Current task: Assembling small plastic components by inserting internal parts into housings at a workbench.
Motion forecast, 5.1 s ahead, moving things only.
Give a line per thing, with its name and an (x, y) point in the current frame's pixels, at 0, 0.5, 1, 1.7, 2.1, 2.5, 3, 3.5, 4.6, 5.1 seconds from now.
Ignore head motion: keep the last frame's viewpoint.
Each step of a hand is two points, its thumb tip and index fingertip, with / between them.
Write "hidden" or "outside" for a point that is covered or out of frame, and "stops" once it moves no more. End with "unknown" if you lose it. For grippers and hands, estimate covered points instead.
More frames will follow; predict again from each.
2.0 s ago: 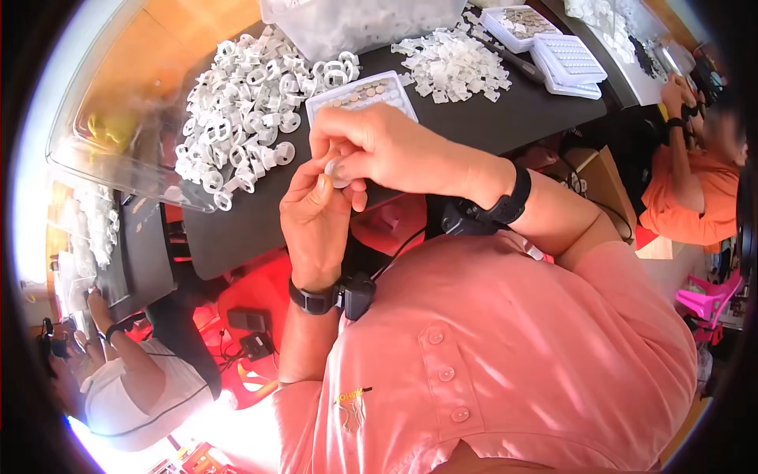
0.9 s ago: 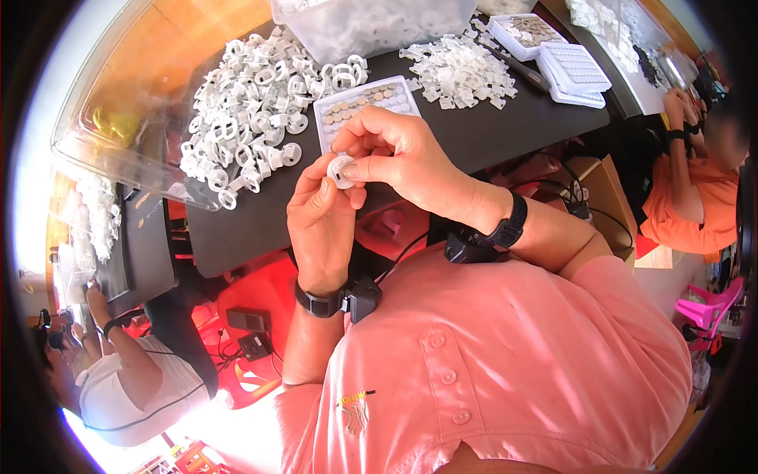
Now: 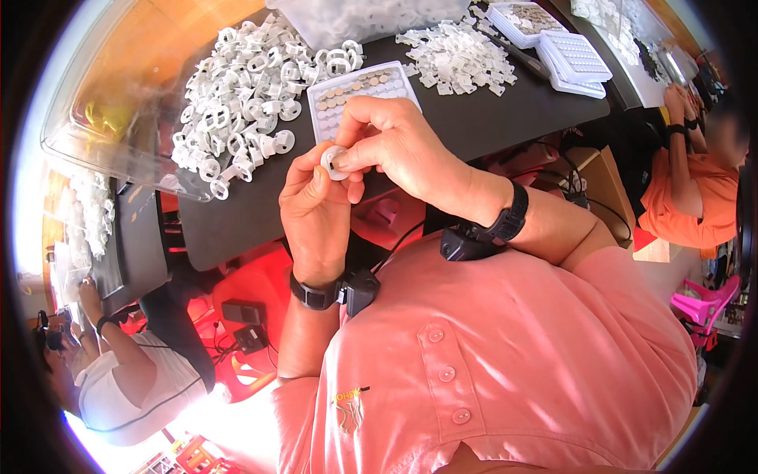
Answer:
round white plastic housing: (335, 162) (335, 159) (350, 161) (352, 158) (350, 159) (347, 152) (351, 163) (358, 170) hidden hidden
left hand: (312, 171)/(329, 140) (314, 166)/(322, 138) (327, 165)/(340, 138) (330, 162)/(339, 143) (326, 159)/(343, 139) (323, 158)/(344, 138) (326, 163)/(344, 155) (332, 164)/(347, 153) (282, 194)/(297, 165) (261, 199)/(275, 168)
right hand: (338, 159)/(354, 159) (346, 158)/(354, 149) (355, 150)/(358, 149) (355, 153)/(352, 146) (353, 155)/(344, 141) (349, 154)/(339, 138) (357, 172)/(341, 156) (362, 179)/(355, 164) (522, 259)/(506, 254) (537, 246)/(525, 254)

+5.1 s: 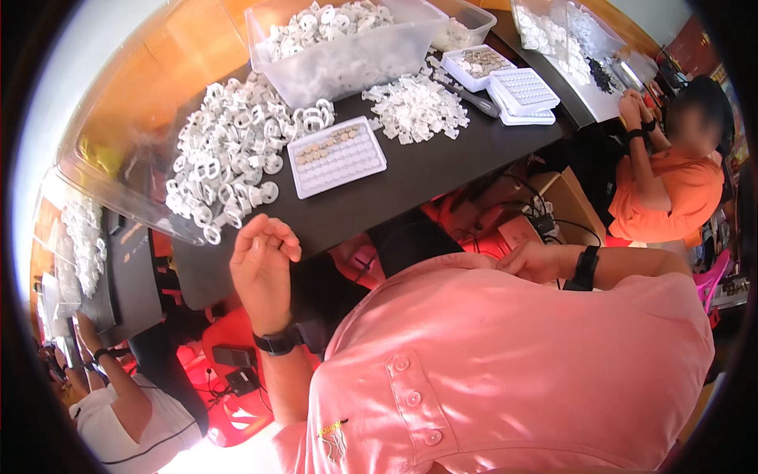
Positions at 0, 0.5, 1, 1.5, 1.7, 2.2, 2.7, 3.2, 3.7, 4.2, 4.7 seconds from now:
left hand: (254, 242)/(265, 215) (260, 243)/(267, 217) (262, 245)/(269, 219) (262, 237)/(270, 213) (262, 242)/(268, 217) (263, 238)/(269, 213) (261, 234)/(268, 211) (264, 230)/(271, 207) (270, 232)/(276, 212) (276, 227)/(282, 206) (290, 230)/(291, 208)
right hand: (505, 268)/(495, 277) (485, 295)/(483, 285) (477, 275)/(477, 262) (460, 244)/(452, 244) (409, 283)/(403, 283) (386, 314)/(379, 317) (377, 325)/(366, 320) (380, 314)/(379, 314) (260, 198)/(252, 200) (270, 183)/(260, 187) (271, 173)/(264, 172)

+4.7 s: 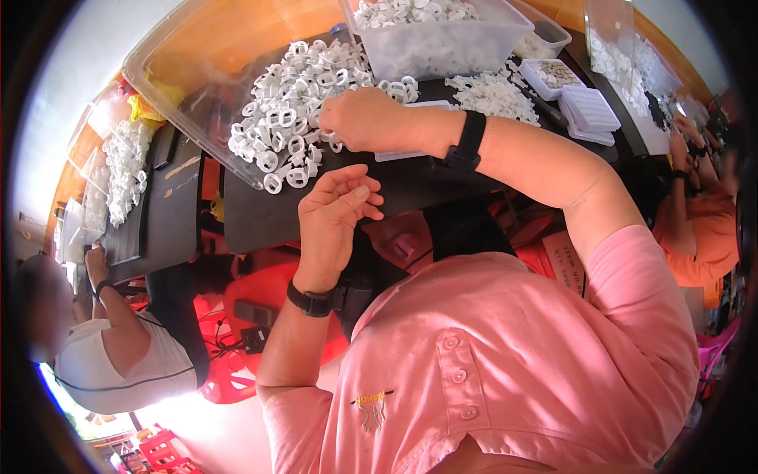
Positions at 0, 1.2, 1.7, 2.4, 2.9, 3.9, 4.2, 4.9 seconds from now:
round white plastic housing: hidden (386, 168) (384, 165) (394, 168) (394, 167) (387, 152) (404, 164) (396, 174)
small silver button battery: hidden hidden hidden (432, 114) (436, 113) (400, 196) (399, 189) (397, 176)
left hand: (360, 188)/(364, 168) (359, 171)/(375, 156) (372, 171)/(381, 157) (380, 174)/(389, 159) (380, 172)/(390, 158) (368, 154)/(378, 140) (386, 168)/(397, 150) (380, 173)/(393, 160)
right hand: (345, 134)/(338, 132) (407, 181)/(396, 166) (435, 166)/(436, 153) (448, 114)/(444, 112) (447, 114)/(447, 111) (408, 199)/(403, 188) (420, 169)/(420, 161) (408, 181)/(409, 178)

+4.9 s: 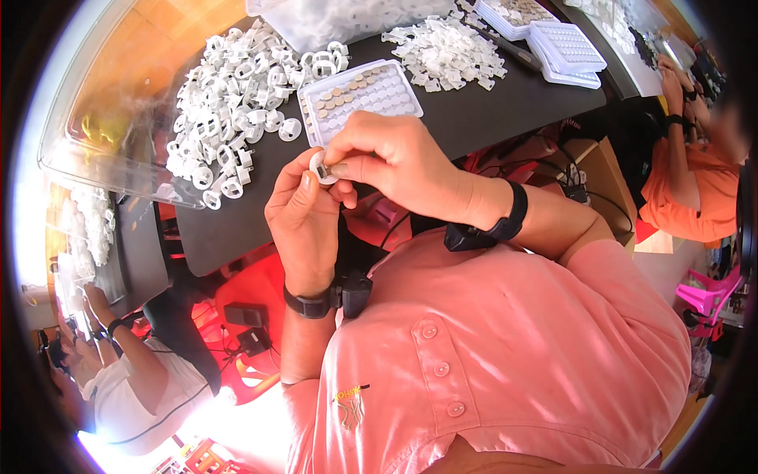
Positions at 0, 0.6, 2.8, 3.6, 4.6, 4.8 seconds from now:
round white plastic housing: (324, 168) (315, 165) (308, 160) (316, 164) (316, 166) (324, 166)
small silver button battery: (326, 171) (318, 164) (312, 158) hidden hidden hidden
small silver button battery: hidden (391, 113) hidden (323, 164) (326, 163) (332, 163)
left hand: (305, 172)/(321, 151) (294, 173)/(312, 146) (290, 171)/(305, 146) (297, 169)/(316, 147) stops
right hand: (340, 174)/(340, 170) (400, 106)/(394, 98) (331, 216)/(325, 207) (329, 157)/(327, 155) (322, 155)/(330, 158) (330, 159)/(335, 158)

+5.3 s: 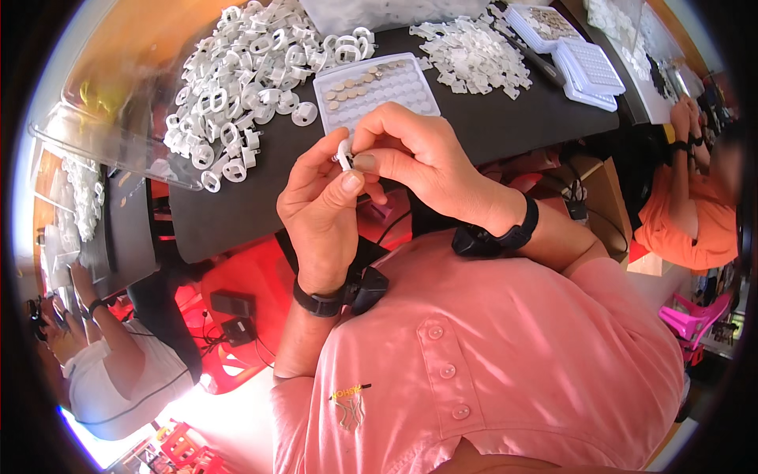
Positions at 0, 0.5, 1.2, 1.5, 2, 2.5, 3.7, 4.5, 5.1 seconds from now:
round white plastic housing: (346, 155) (342, 168) (357, 169) (363, 169) (355, 168) (356, 172) (338, 160) stops
small silver button battery: (358, 160) hidden hidden hidden hidden hidden (342, 161) hidden hidden
small translucent plastic cover: hidden hidden hidden hidden (499, 114) (478, 129) (381, 137) (339, 154) (341, 150)
left hand: (349, 171)/(339, 133) (367, 175)/(347, 141) (346, 177)/(339, 138) (360, 187)/(354, 141) (348, 183)/(346, 142) (349, 188)/(347, 148) (314, 170)/(337, 136) (304, 163)/(331, 132) (309, 165)/(329, 134)
right hand: (363, 159)/(369, 154) (363, 162)/(369, 156) (361, 177)/(364, 167) (501, 101)/(506, 95) (512, 116)/(514, 108) (496, 132)/(492, 123) (389, 126)/(380, 119) (344, 149)/(342, 152) (342, 138)/(345, 143)

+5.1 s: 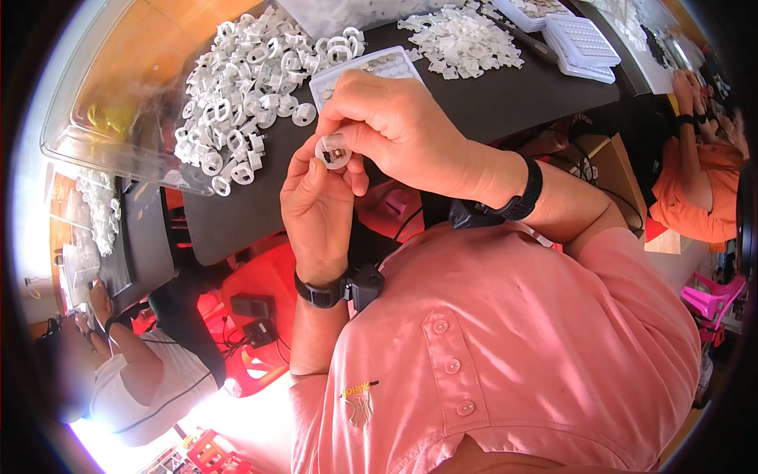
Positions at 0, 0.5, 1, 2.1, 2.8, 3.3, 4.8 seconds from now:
round white plastic housing: (333, 152) (334, 152) (335, 152) (337, 153) (350, 161) (350, 162) (315, 99)
small translucent plastic cover: (335, 143) (334, 146) (338, 149) (340, 152) (351, 161) (352, 162) (315, 99)
left hand: (308, 161)/(325, 130) (309, 159)/(326, 131) (309, 155)/(330, 131) (309, 155)/(330, 129) (325, 158)/(341, 141) (325, 160)/(348, 147) (333, 156)/(347, 126)
right hand: (335, 132)/(338, 136) (334, 133)/(339, 132) (336, 140)/(340, 137) (341, 150)/(333, 144) (352, 165)/(344, 163) (349, 166)/(348, 164) (324, 100)/(324, 87)

